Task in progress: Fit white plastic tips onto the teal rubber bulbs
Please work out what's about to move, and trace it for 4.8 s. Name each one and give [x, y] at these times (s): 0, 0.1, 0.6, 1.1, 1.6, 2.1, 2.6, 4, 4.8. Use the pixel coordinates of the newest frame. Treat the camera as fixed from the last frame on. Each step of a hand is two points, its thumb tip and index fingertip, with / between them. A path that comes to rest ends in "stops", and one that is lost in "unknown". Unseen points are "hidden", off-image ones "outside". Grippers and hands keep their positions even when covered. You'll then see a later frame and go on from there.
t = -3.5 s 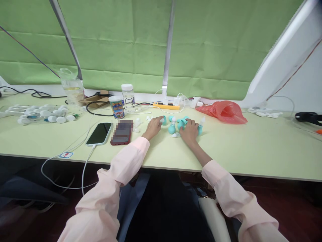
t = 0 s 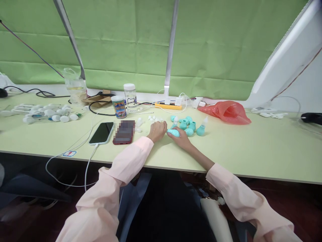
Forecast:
left hand: [165, 125]/[163, 127] [165, 124]/[163, 127] [167, 125]/[164, 127] [167, 120]/[168, 125] [155, 111]/[157, 114] [150, 121]/[154, 116] [155, 121]/[156, 118] [169, 117]/[169, 115] [170, 119]/[169, 118]
right hand: [169, 133]/[171, 133] [169, 132]/[172, 134] [174, 125]/[174, 136] [172, 126]/[171, 134] [170, 134]/[171, 131] [172, 135]/[171, 131] [171, 136]/[170, 131] [173, 130]/[174, 131] [172, 130]/[173, 132]

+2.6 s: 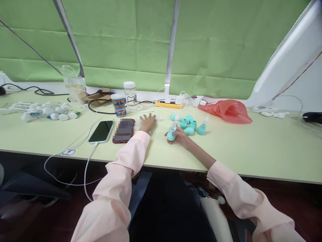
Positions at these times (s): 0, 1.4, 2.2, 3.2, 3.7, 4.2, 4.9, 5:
teal rubber bulb: [171, 135] [175, 133] stops
left hand: [155, 120]/[156, 116] [170, 116]/[170, 114] [171, 118]/[170, 117] [171, 118]/[171, 118] [171, 120]/[167, 121] stops

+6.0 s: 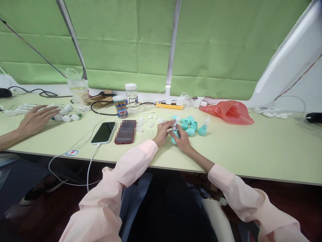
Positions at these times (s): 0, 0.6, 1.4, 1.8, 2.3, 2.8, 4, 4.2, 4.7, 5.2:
teal rubber bulb: [175, 138] [184, 133] [182, 136] [182, 135] hidden hidden hidden hidden hidden hidden
white plastic tip: [175, 126] [188, 122] [186, 124] stops
clear plastic collar: hidden hidden hidden hidden [169, 128] [167, 133] stops
left hand: [174, 121]/[175, 122] [158, 116]/[160, 116] [151, 124]/[153, 122] [151, 124]/[153, 123] [167, 127]/[168, 127] [163, 128]/[163, 127] [166, 133]/[168, 132] [167, 133]/[168, 132] [167, 131]/[167, 132] [169, 132]/[170, 131]
right hand: [172, 132]/[173, 131] [184, 127]/[187, 129] [182, 128]/[189, 121] [177, 133]/[181, 130] [169, 135]/[171, 128] [169, 136]/[169, 133] [167, 138]/[169, 135] [166, 138]/[169, 134] stops

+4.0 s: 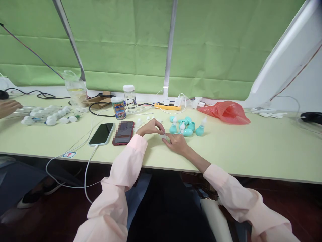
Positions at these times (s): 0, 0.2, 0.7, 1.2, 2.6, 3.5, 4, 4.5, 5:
teal rubber bulb: [192, 126] [192, 126] [192, 126] [192, 126] hidden hidden hidden [188, 110] [159, 145]
clear plastic collar: [166, 137] [165, 137] [164, 136] [165, 136] [163, 123] [163, 121] [163, 120] [162, 117] [158, 118]
left hand: [163, 134]/[165, 133] [164, 134]/[165, 133] [165, 132]/[164, 133] [166, 133]/[167, 132] [163, 125]/[163, 121] [166, 124]/[167, 122] [166, 121]/[167, 121] [163, 116]/[167, 115] [159, 113]/[158, 111]
right hand: [164, 139]/[166, 136] [164, 139]/[166, 135] [164, 139]/[166, 135] [165, 138]/[166, 133] [193, 124]/[189, 120] [192, 126]/[187, 121] [191, 126]/[189, 121] [192, 113]/[191, 113] [161, 143]/[160, 142]

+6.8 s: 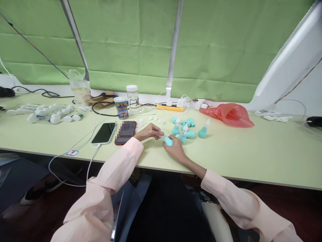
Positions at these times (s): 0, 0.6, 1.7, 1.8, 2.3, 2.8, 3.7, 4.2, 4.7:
white plastic tip: hidden hidden hidden hidden hidden hidden [160, 130] [159, 135] [159, 138]
left hand: [163, 135]/[164, 137] [162, 140]/[166, 137] [141, 122]/[141, 119] [141, 121]/[142, 118] [141, 117]/[143, 115] [145, 117]/[145, 117] [158, 131]/[160, 127] [156, 137]/[159, 134] [155, 139]/[158, 137]

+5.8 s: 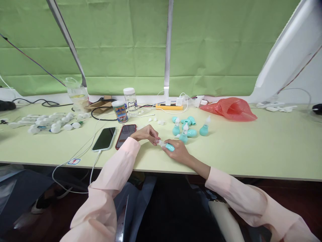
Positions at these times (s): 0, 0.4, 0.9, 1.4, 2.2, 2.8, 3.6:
teal rubber bulb: [170, 147] [171, 145] [203, 148] [208, 141] [218, 129] stops
clear plastic collar: [164, 144] [164, 141] [200, 140] [208, 133] [222, 121] stops
white plastic tip: [160, 142] [161, 139] [198, 135] [207, 129] [223, 118] stops
left hand: [158, 144]/[159, 142] [159, 139]/[162, 136] [152, 120]/[155, 119] [144, 124]/[147, 121] [151, 136]/[153, 136] [158, 139]/[158, 140] [145, 130]/[152, 127]
right hand: [164, 148]/[163, 146] [164, 144]/[164, 143] [200, 144]/[197, 141] unknown

